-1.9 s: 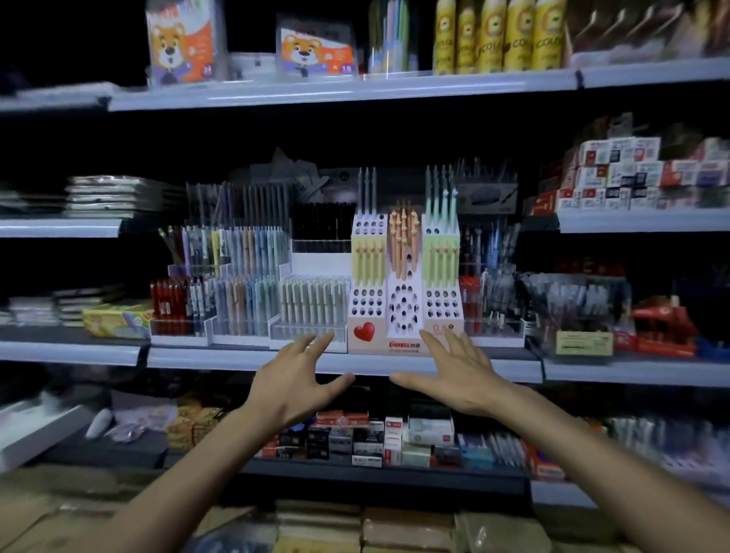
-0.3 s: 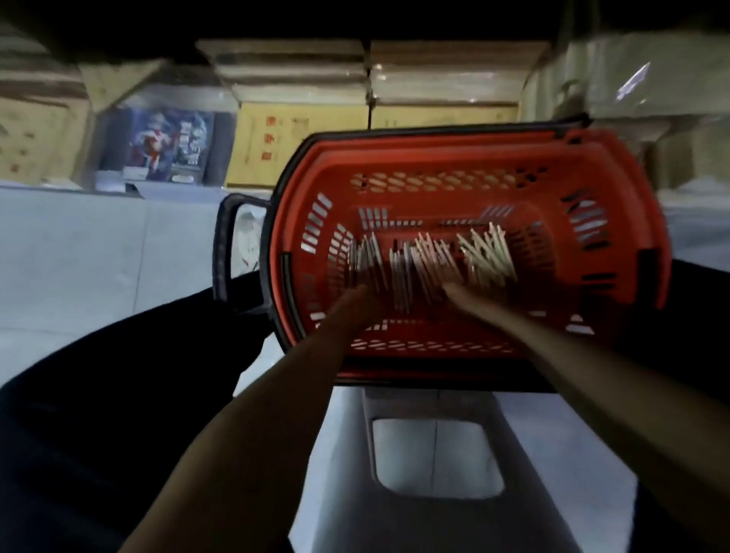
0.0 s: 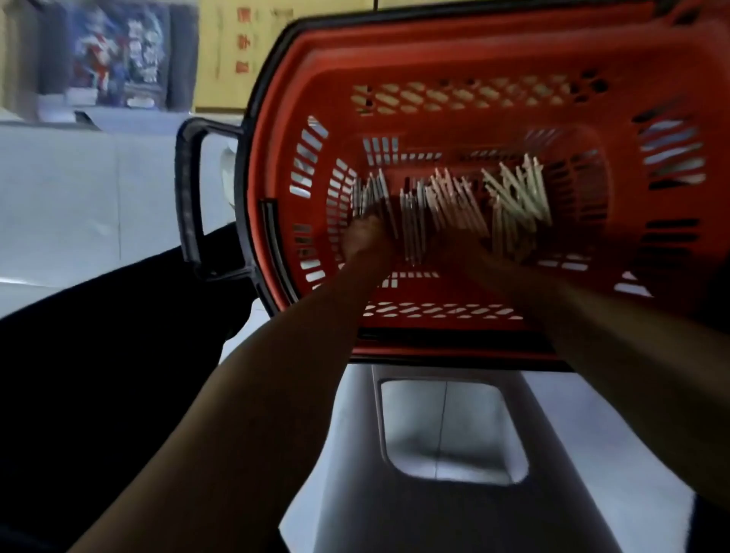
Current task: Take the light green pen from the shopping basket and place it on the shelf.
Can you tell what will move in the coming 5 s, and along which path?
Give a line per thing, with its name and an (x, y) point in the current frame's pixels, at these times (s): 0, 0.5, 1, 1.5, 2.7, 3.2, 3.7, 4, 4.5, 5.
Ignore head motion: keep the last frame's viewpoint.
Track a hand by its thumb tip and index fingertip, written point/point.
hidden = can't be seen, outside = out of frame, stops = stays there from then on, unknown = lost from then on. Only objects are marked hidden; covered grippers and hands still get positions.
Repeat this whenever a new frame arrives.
light green pen: hidden hidden hidden (393, 207) (397, 359) (414, 334) outside hidden hidden hidden
light green pen: hidden hidden hidden (506, 196) (581, 346) (633, 387) hidden hidden hidden hidden

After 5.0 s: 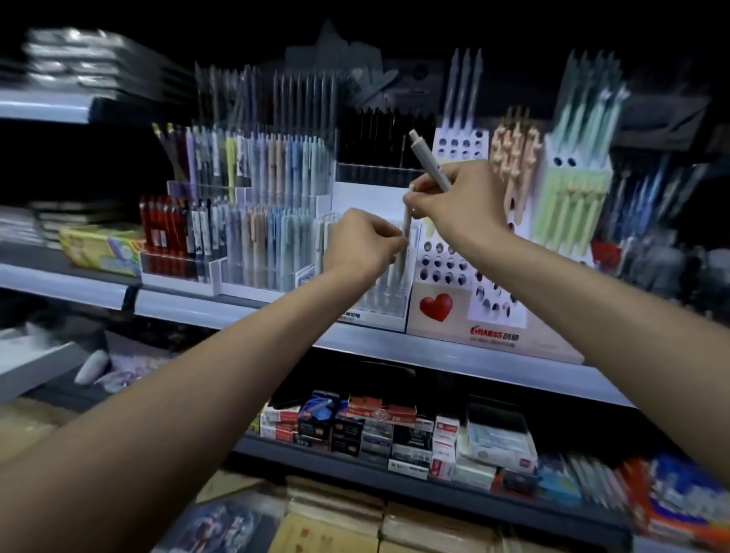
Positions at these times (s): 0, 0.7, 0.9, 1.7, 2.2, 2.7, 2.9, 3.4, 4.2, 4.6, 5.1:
light green pen: (405, 237) (407, 260) (407, 261) (407, 258) hidden hidden hidden hidden hidden hidden hidden
light green pen: (433, 166) (431, 208) (429, 206) (443, 209) (372, 241) (327, 248) (317, 235) (311, 238) (316, 254) (314, 256) (311, 258)
left hand: (402, 241)/(403, 245) (398, 269)/(406, 280) (398, 271)/(401, 286) (392, 273)/(391, 283) (369, 269)/(377, 278) (334, 269)/(326, 286) (320, 248)/(318, 249) (313, 247)/(310, 248) (308, 265)/(308, 267) (307, 270)/(309, 277) (292, 278)/(299, 273)
right hand: (411, 196)/(415, 197) (413, 230)/(420, 232) (410, 232)/(418, 233) (423, 218)/(430, 222) (361, 218)/(349, 226) (323, 206)/(328, 208) (316, 191)/(318, 194) (308, 202)/(313, 203) (311, 223)/(319, 226) (311, 228)/(318, 230) (311, 224)/(327, 222)

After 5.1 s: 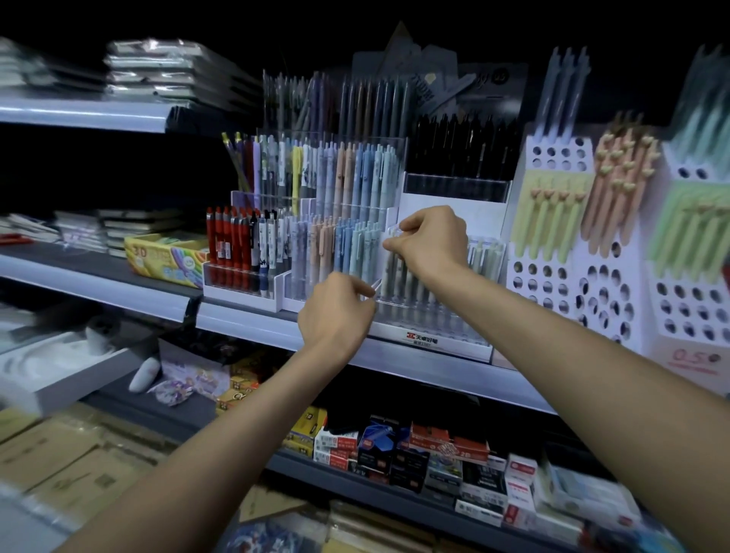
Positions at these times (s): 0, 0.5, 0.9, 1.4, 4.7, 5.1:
left hand: (366, 298)/(371, 292) (416, 333)/(383, 274) (497, 421)/(448, 321) outside/(484, 548) unknown
right hand: (388, 240)/(404, 238) (428, 277)/(462, 225) (555, 423)/(583, 286) outside unknown

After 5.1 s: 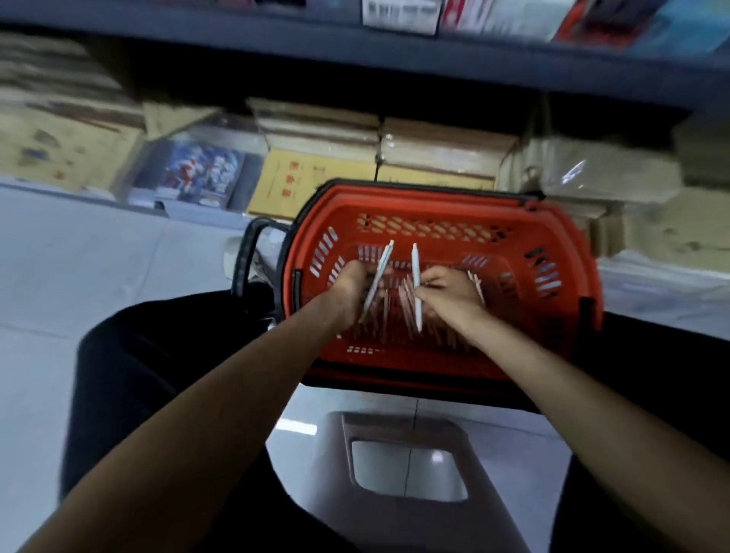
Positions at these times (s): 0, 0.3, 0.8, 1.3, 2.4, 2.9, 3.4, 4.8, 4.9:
light green pen: (378, 279) (391, 292) (389, 382) (380, 339) (227, 246) hidden hidden hidden hidden
light green pen: (416, 286) (459, 294) (482, 384) (474, 377) (364, 17) hidden hidden hidden hidden
left hand: (374, 273)/(389, 278) (391, 278)/(415, 286) (399, 380)/(403, 363) (368, 348)/(398, 349) (245, 238)/(283, 216) unknown
right hand: (416, 292)/(416, 286) (468, 307)/(466, 328) (474, 401)/(484, 393) (473, 366)/(441, 374) (204, 117)/(253, 107) unknown

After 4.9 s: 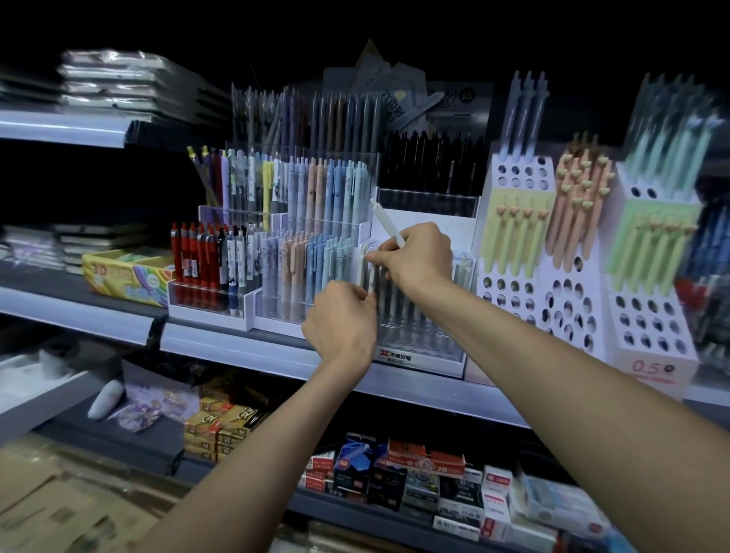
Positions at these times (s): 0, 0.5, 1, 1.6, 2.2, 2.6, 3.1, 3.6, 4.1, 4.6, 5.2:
light green pen: (391, 228) (388, 228) (382, 232) (381, 233) (382, 235) (410, 242) (428, 303) (407, 317) (390, 269) (385, 285) (382, 286)
left hand: (368, 289)/(368, 304) (366, 293)/(371, 309) (363, 295)/(365, 307) (363, 299)/(365, 310) (365, 300)/(362, 318) (366, 314)/(362, 331) (426, 325)/(430, 326) (411, 329)/(408, 329) (390, 276)/(384, 283) (382, 299)/(378, 306) (381, 302)/(375, 311)
right hand: (366, 254)/(383, 259) (367, 254)/(383, 260) (367, 257)/(381, 263) (367, 256)/(380, 266) (363, 257)/(378, 266) (378, 260)/(395, 270) (407, 286)/(401, 299) (411, 280)/(419, 272) (392, 239)/(397, 235) (386, 262)/(394, 256) (383, 262)/(388, 256)

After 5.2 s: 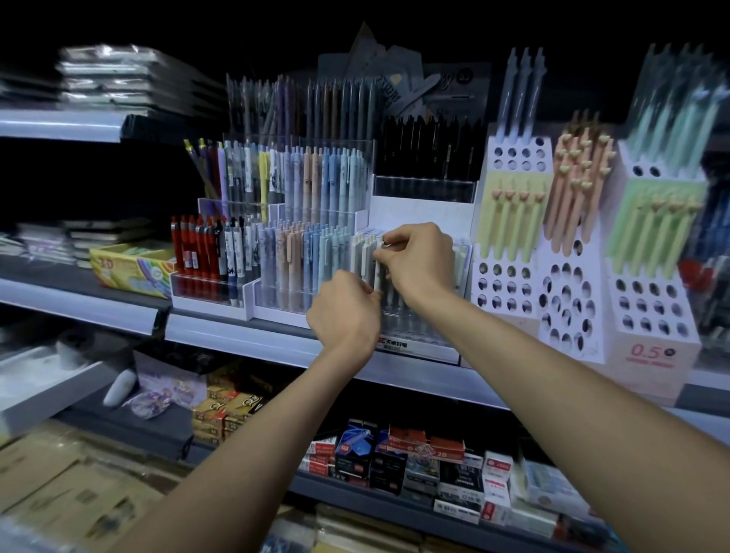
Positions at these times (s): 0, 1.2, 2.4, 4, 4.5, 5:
left hand: (376, 290)/(371, 299) (374, 299)/(367, 309) (493, 402)/(429, 293) unknown
right hand: (377, 249)/(382, 243) (376, 256)/(385, 248) (569, 420)/(604, 280) unknown

